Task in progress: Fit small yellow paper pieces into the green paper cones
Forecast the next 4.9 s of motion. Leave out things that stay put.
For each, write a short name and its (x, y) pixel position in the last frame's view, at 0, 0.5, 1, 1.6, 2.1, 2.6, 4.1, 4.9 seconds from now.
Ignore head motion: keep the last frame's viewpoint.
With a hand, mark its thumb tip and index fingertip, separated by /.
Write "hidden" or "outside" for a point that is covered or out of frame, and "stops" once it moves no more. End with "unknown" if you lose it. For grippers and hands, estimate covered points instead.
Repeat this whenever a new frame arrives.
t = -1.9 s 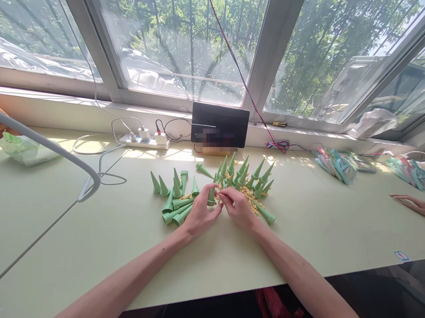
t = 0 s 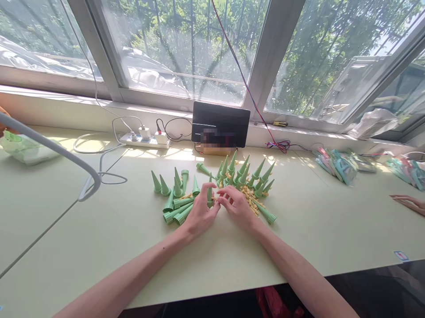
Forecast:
left hand: (219, 201)/(218, 189) (219, 201)/(220, 191) (218, 201)/(220, 192) (219, 201)/(222, 196) (217, 202)/(220, 194) (216, 202)/(217, 188) (216, 209)/(222, 191) (222, 208)/(221, 182)
right hand: (218, 198)/(216, 196) (219, 197)/(217, 199) (218, 198)/(216, 200) (219, 198)/(217, 204) (218, 197)/(216, 201) (218, 201)/(212, 196) (217, 203)/(214, 207) (218, 199)/(222, 211)

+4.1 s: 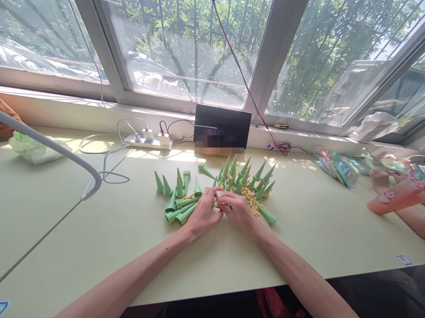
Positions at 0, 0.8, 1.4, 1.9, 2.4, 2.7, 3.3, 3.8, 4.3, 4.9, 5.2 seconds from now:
green paper cone: (215, 202) (216, 195) (216, 195) (217, 197) (219, 196) (221, 195) (226, 195) (227, 197) (227, 196) stops
left hand: (217, 210)/(223, 192) (223, 209)/(222, 183) (224, 204)/(222, 184) (224, 206)/(225, 188) (227, 201)/(225, 188) (230, 202)/(230, 188) (225, 194)/(227, 196) (227, 195)/(227, 198) (227, 196)/(226, 198) (228, 203)/(227, 191) (228, 204)/(228, 192)
right hand: (218, 203)/(215, 207) (219, 200)/(223, 211) (221, 196)/(223, 209) (220, 198)/(226, 212) (222, 192)/(223, 199) (221, 193)/(223, 203) (225, 190)/(230, 200) (225, 191)/(228, 200) (226, 191)/(227, 199) (224, 194)/(222, 195) (224, 195)/(221, 195)

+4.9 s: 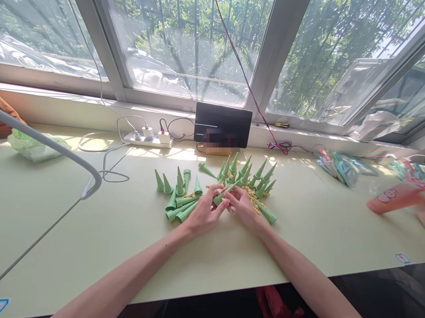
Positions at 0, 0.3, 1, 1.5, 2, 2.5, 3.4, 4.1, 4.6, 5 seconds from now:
left hand: (229, 201)/(228, 190) (229, 202)/(229, 191) (229, 203)/(229, 192) (228, 202)/(228, 193) (229, 203)/(227, 197) stops

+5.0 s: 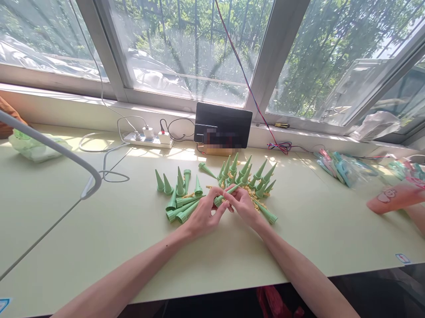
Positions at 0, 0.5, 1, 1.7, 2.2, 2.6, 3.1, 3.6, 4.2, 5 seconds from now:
left hand: (228, 203)/(228, 199) (228, 204)/(228, 199) (227, 201)/(221, 192) (223, 192)/(221, 195) (224, 193)/(219, 202) (224, 196)/(219, 204) (225, 198)/(218, 207) (225, 202)/(217, 209) (225, 200)/(216, 208) (226, 196)/(218, 207)
right hand: (224, 194)/(224, 197) (224, 194)/(224, 198) (225, 191)/(226, 196) (226, 190)/(230, 200) (226, 191)/(232, 204) (226, 192)/(233, 208) stops

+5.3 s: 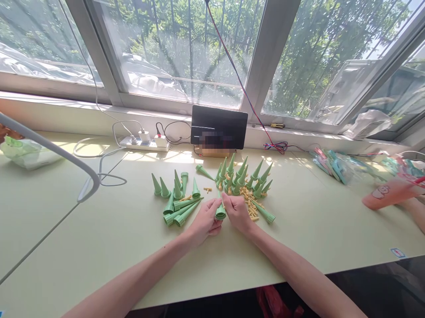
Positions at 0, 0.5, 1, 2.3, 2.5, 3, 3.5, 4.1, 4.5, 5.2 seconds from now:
green paper cone: (220, 208) (220, 202) (223, 199) (220, 209) (220, 204) (221, 201) (221, 205) (221, 201) (222, 197) (222, 195)
left hand: (225, 197)/(221, 209) (223, 199)/(216, 209) (224, 206)/(218, 212) (226, 197)/(221, 209) (224, 197)/(219, 209) (223, 203)/(215, 212) (224, 196)/(219, 208) stops
right hand: (223, 195)/(233, 209) (223, 194)/(232, 211) (222, 197)/(231, 211) (223, 198)/(231, 212) (223, 196)/(232, 211) (223, 195)/(230, 212) (223, 195)/(232, 211) (223, 198)/(229, 211) (217, 207)/(227, 213) (217, 208)/(228, 212)

